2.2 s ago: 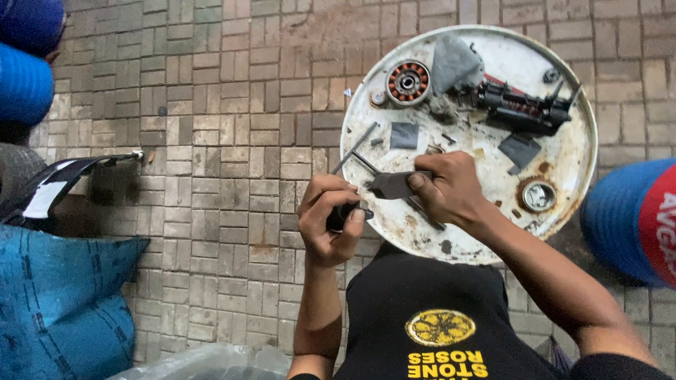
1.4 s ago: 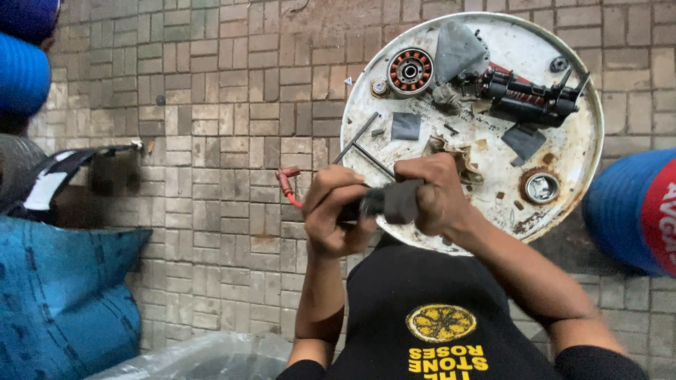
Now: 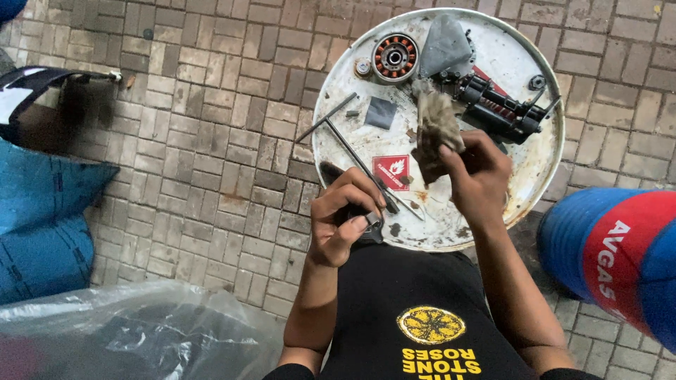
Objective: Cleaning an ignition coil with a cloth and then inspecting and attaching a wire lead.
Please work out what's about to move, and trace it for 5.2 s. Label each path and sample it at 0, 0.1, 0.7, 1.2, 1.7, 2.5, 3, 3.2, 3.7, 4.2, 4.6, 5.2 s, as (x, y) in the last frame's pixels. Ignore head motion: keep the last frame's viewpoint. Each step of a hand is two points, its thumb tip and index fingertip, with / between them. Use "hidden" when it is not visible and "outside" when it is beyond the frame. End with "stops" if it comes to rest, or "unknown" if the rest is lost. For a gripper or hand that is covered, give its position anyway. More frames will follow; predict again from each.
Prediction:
black ignition coil with blue and red lead: (364, 225) (383, 223) (446, 231) (461, 244) (477, 251) (506, 265) (479, 271) (479, 269) (499, 269) (491, 273) (484, 234) (368, 215)
dirty beige cloth: (435, 135) (478, 149) (587, 289) (642, 269) (668, 300) (620, 240) (638, 300) (614, 290) (565, 245) (581, 280) (558, 223) (468, 146)
left hand: (364, 219)/(378, 215) (384, 215)/(396, 213) (442, 215)/(439, 209) (489, 242)/(482, 212) (507, 233)/(500, 222) (503, 270)/(514, 252) (487, 249)/(488, 221) (489, 244)/(491, 216) (495, 234)/(498, 218) (499, 238)/(495, 214) (503, 254)/(489, 207) (363, 202)/(367, 194)
right hand: (442, 146)/(448, 147) (452, 183)/(455, 177) (511, 249)/(489, 243) (508, 263)/(505, 238) (541, 236)/(536, 233) (560, 216)/(565, 226) (540, 274)/(527, 260) (544, 267)/(526, 254) (520, 226)/(508, 226) (525, 259)/(519, 240) (521, 192)/(518, 197) (477, 156)/(478, 143)

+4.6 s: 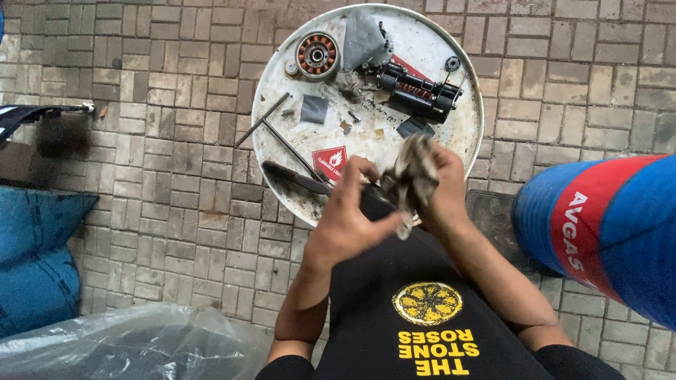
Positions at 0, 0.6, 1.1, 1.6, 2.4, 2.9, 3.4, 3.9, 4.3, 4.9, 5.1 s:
black ignition coil with blue and red lead: (376, 203) (289, 202) (303, 202) (313, 212) (349, 206) (358, 207) (357, 196) (363, 203) (366, 210) (368, 206) (364, 203)
dirty beige cloth: (413, 177) (368, 124) stops
small sandpaper scrap: hidden (359, 185) (359, 185) (345, 174) (381, 181) (387, 186) (374, 189) (381, 195) (371, 201) (381, 186) (385, 187)
left hand: (398, 220)/(375, 175) (281, 189)/(288, 182) (296, 186)/(296, 176) (313, 194)/(312, 184) (368, 208)/(370, 190) (379, 208)/(381, 183) (380, 204)/(376, 192) (388, 215)/(384, 181) (372, 202)/(388, 176) (372, 192)/(367, 189) (377, 193)/(372, 190)
right hand: (400, 158)/(400, 163) (398, 137)/(399, 125) (392, 186)/(397, 182) (347, 176)/(343, 170) (383, 180)/(386, 185) (386, 192)/(385, 185) (381, 191)/(375, 186) (386, 196)/(384, 194) (383, 200)/(386, 202) (390, 188)/(392, 183) (384, 200)/(383, 186)

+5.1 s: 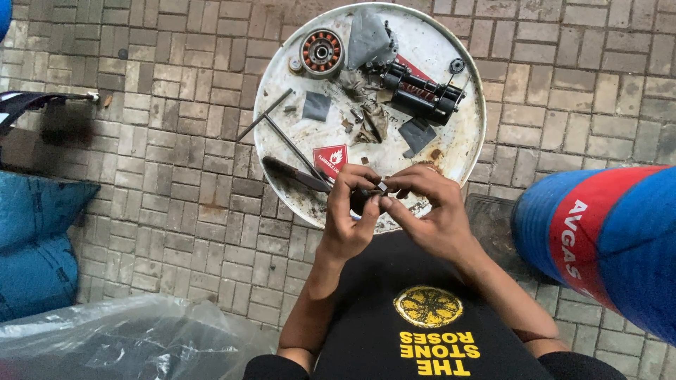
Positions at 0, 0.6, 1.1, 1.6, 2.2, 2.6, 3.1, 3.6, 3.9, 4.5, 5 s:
black ignition coil with blue and red lead: (361, 202) (368, 205) (378, 204) (384, 195) (378, 200) (378, 199) (371, 202) (369, 202) (369, 205) stops
small sandpaper scrap: (381, 186) (384, 189) (385, 184) (402, 176) (399, 184) (400, 182) (393, 184) (392, 185) (392, 188) (397, 198) (396, 198)
left hand: (375, 192)/(369, 189) (376, 240)/(388, 173) (374, 189)/(377, 185) (398, 218)/(395, 180) (400, 205)/(389, 180) (403, 208)/(389, 181) (395, 204)/(383, 181) (392, 201)/(379, 182) (394, 207)/(379, 186) (391, 220)/(382, 190) (389, 221)/(383, 187)
right hand: (381, 199)/(381, 185) (384, 194)/(383, 190) (384, 184)/(384, 183) (400, 177)/(402, 175) (392, 188)/(395, 186) (393, 184)/(393, 183) (385, 188)/(387, 183) (380, 196)/(382, 185) (383, 196)/(385, 183) (399, 209)/(398, 199) (399, 213)/(395, 201)

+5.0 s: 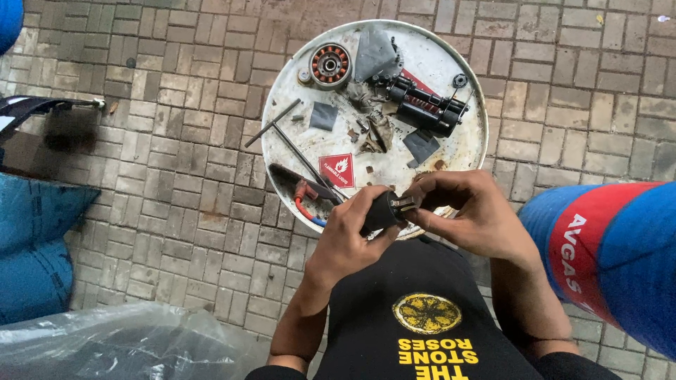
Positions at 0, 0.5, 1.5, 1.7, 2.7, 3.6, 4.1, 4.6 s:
black ignition coil with blue and red lead: (382, 212) (385, 211) (384, 213) (384, 213) (382, 207) (384, 211) (378, 205) (375, 197)
small sandpaper scrap: (406, 204) (406, 200) (402, 204) (401, 205) (403, 200) (399, 203) (397, 200) (396, 189)
left hand: (398, 225)/(393, 193) (403, 224)/(394, 189) (403, 226)/(394, 190) (403, 225)/(392, 190) (391, 220)/(390, 185) (376, 196)/(397, 192) (370, 183)/(391, 184) (376, 193)/(389, 188)
right hand: (410, 218)/(406, 206) (410, 211)/(413, 203) (401, 206)/(404, 204) (399, 206)/(402, 205) (406, 205)/(405, 207) (405, 211)/(399, 209) (405, 210)/(394, 198) (395, 194)/(398, 190)

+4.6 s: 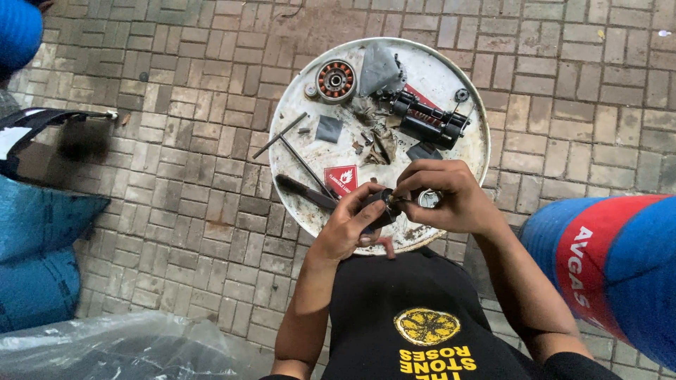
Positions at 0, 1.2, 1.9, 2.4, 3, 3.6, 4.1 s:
black ignition coil with blue and red lead: (378, 207) (376, 218) (374, 214) (371, 213) (372, 210) (362, 195) (365, 181)
small sandpaper scrap: (397, 199) (396, 212) (389, 207) (388, 206) (388, 206) (383, 188) (385, 176)
left hand: (379, 202)/(391, 198) (379, 211)/(390, 204) (381, 208)/(389, 203) (376, 206)/(385, 200) (379, 205)/(385, 199) (368, 188)/(373, 185) (378, 173)/(380, 169)
right hand: (396, 204)/(400, 200) (397, 219)/(396, 216) (390, 217)/(389, 215) (391, 217)/(391, 211) (390, 212)/(389, 210) (386, 192)/(384, 187) (388, 181)/(385, 178)

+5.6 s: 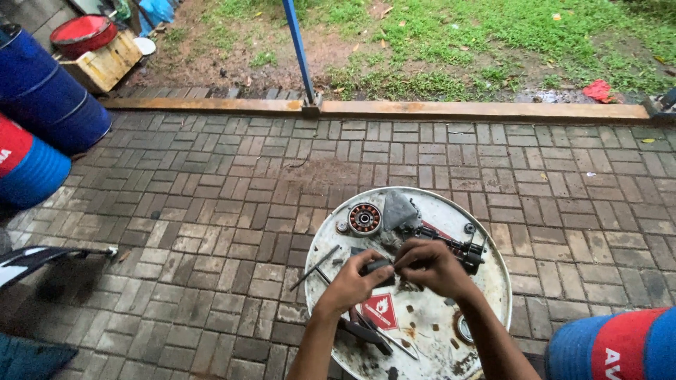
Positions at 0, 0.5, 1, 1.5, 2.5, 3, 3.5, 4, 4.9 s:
black ignition coil with blue and red lead: (377, 272) (364, 265) (363, 260) (358, 265) (360, 277) (359, 276) (361, 286) stops
small sandpaper scrap: (395, 266) (380, 260) (376, 256) (377, 259) (378, 271) (373, 271) (375, 279) (376, 282) (382, 281)
left hand: (389, 266)/(388, 266) (374, 262)/(372, 262) (372, 255)/(372, 255) (365, 260)/(366, 261) (369, 272)/(368, 273) (371, 273)/(369, 272) (372, 280)/(371, 279) (372, 284)/(371, 284) (374, 286)/(374, 284)
right hand: (399, 273)/(393, 269) (383, 265)/(383, 266) (375, 258)/(373, 255) (383, 260)/(382, 256) (384, 275)/(380, 268) (376, 278)/(372, 272) (378, 289)/(374, 282) (380, 295)/(375, 287) (386, 291)/(380, 282)

